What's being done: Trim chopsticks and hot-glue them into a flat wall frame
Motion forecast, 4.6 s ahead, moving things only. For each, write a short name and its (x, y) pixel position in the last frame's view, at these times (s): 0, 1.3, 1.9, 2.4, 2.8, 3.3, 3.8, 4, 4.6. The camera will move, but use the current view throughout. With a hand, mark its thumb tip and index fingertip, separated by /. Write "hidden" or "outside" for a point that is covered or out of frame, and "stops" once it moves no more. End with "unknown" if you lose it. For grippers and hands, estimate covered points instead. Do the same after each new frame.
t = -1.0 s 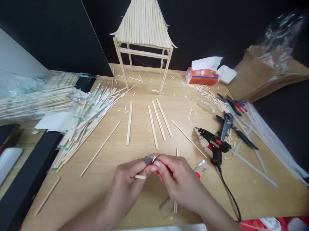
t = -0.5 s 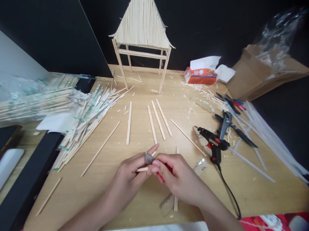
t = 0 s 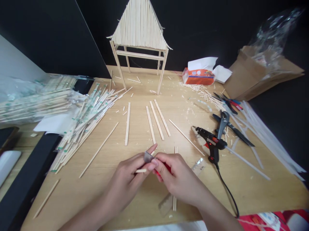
red utility knife: (166, 167) (173, 167) (194, 154) (194, 153) (192, 154) (192, 153) (194, 154) (194, 157) (175, 160)
wooden chopstick: (144, 164) (138, 165) (158, 133) (161, 132) (161, 133) (157, 131) (158, 137) (155, 139) (139, 180)
wooden chopstick: (140, 171) hidden (110, 158) (109, 159) (112, 159) (110, 156) (110, 160) (109, 159) (117, 167)
left hand: (152, 165)/(154, 170) (153, 161)/(159, 147) (133, 142)/(136, 135) (126, 135)/(134, 136) (133, 138)/(135, 140) (129, 137)/(130, 140) (132, 143)/(133, 152) (131, 139)/(133, 146) (144, 151)/(142, 154)
right hand: (154, 162)/(157, 175) (154, 152)/(154, 151) (194, 127)/(193, 130) (196, 127)/(196, 130) (193, 126)/(194, 130) (193, 125)/(188, 128) (193, 125)/(192, 128) (190, 128)/(189, 131) (153, 148)/(154, 151)

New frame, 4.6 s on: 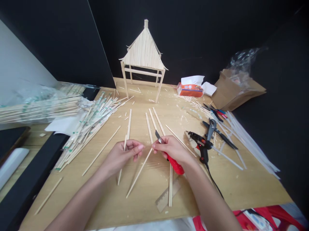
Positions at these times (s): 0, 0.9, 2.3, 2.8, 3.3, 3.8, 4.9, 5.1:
red utility knife: (170, 157) (156, 143) (161, 164) (158, 155) (159, 148) (169, 157) (162, 157) (162, 157)
wooden chopstick: (140, 173) (139, 163) stops
wooden chopstick: (122, 160) (114, 154) (127, 175) (128, 173) (129, 161) (130, 155) (137, 163) (137, 162)
left hand: (145, 147)/(143, 151) (132, 134)/(130, 135) (146, 157)/(144, 162) (147, 151)/(149, 160) (143, 146)/(146, 145) (141, 144)/(147, 139) (149, 157)/(154, 156) (149, 157)/(153, 159)
right hand: (152, 146)/(153, 149) (139, 139)/(141, 138) (145, 160)/(146, 160) (141, 145)/(140, 141) (143, 136)/(147, 138) (161, 145)/(162, 147) (152, 153)/(151, 161) (152, 154)/(151, 161)

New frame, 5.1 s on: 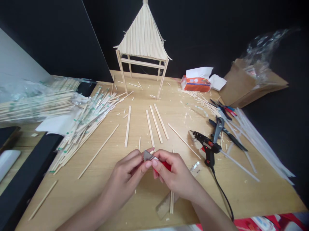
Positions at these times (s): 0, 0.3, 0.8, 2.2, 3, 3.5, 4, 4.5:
red utility knife: (164, 165) (163, 165) (172, 162) (144, 168) (145, 171) (142, 176) stops
wooden chopstick: (138, 164) (138, 164) (138, 164) (132, 153) (132, 156) (129, 151) (126, 150) (125, 150)
wooden chopstick: (135, 169) (135, 169) (124, 162) (122, 158) (121, 162) (118, 157) (116, 156) (115, 156)
left hand: (148, 164)/(154, 165) (148, 165)/(154, 166) (129, 139)/(134, 132) (124, 136)/(126, 129) (125, 138)/(128, 131) (119, 134)/(121, 129) (115, 132)/(116, 128) (114, 133)/(114, 128)
right hand: (152, 161)/(151, 169) (152, 161)/(151, 170) (157, 151)/(159, 153) (125, 150)/(130, 154) (124, 157)/(133, 160) (120, 165)/(129, 169) (117, 171)/(126, 176) (117, 170)/(127, 174)

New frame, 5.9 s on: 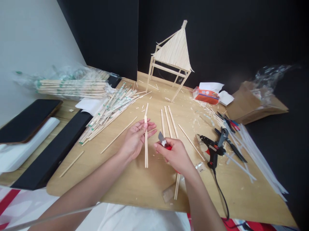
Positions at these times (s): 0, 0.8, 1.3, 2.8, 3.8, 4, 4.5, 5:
red utility knife: (170, 151) (182, 145) (182, 148) (180, 148) (184, 147) (183, 150) (170, 134) (175, 148)
wooden chopstick: (147, 142) (155, 156) (154, 158) (150, 157) (150, 161) (150, 162) (148, 159) (147, 160)
wooden chopstick: (145, 142) (155, 155) (155, 156) (154, 148) (154, 155) (151, 146) (142, 143) (148, 142)
left hand: (149, 124)/(149, 120) (170, 141)/(169, 140) (169, 141)/(169, 144) (168, 140)/(163, 140) (169, 142)/(165, 142) (162, 136)/(160, 137) (153, 125)/(151, 127) (161, 134)/(163, 133)
right hand: (155, 145)/(157, 151) (168, 134)/(167, 135) (171, 134)/(169, 136) (171, 143)/(170, 151) (172, 137)/(171, 140) (169, 138)/(168, 142) (157, 131)/(159, 133) (168, 137)/(164, 146)

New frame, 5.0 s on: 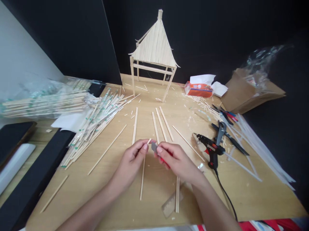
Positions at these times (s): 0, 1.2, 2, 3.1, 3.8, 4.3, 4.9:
wooden chopstick: (136, 157) (141, 159) (143, 159) (140, 156) (143, 159) (139, 160) (146, 160)
left hand: (150, 145)/(154, 142) (155, 154)/(158, 162) (157, 156)/(162, 148) (154, 154)/(152, 138) (155, 156)/(162, 154) (152, 156)/(155, 157) (158, 159)/(162, 146)
right hand: (158, 148)/(156, 157) (158, 150)/(156, 161) (157, 151)/(158, 162) (159, 150)/(160, 163) (158, 151)/(157, 162) (159, 151)/(158, 164) (159, 154)/(159, 164)

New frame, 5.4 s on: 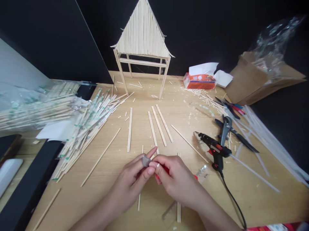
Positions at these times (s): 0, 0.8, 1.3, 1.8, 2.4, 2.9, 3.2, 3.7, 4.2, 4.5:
left hand: (152, 168)/(157, 150) (151, 167)/(158, 172) (149, 167)/(152, 175) (154, 166)/(156, 174) (155, 168)/(161, 167) (152, 167)/(158, 172) (152, 164)/(155, 166) (153, 167)/(160, 160) (152, 166)/(157, 172) (153, 166)/(157, 162)
right hand: (154, 164)/(156, 177) (154, 163)/(152, 175) (153, 163)/(150, 174) (154, 159)/(157, 175) (154, 164)/(158, 179) (154, 163)/(153, 175) (154, 160)/(156, 176) (153, 162)/(156, 178) (154, 161)/(154, 174) (154, 158)/(157, 174)

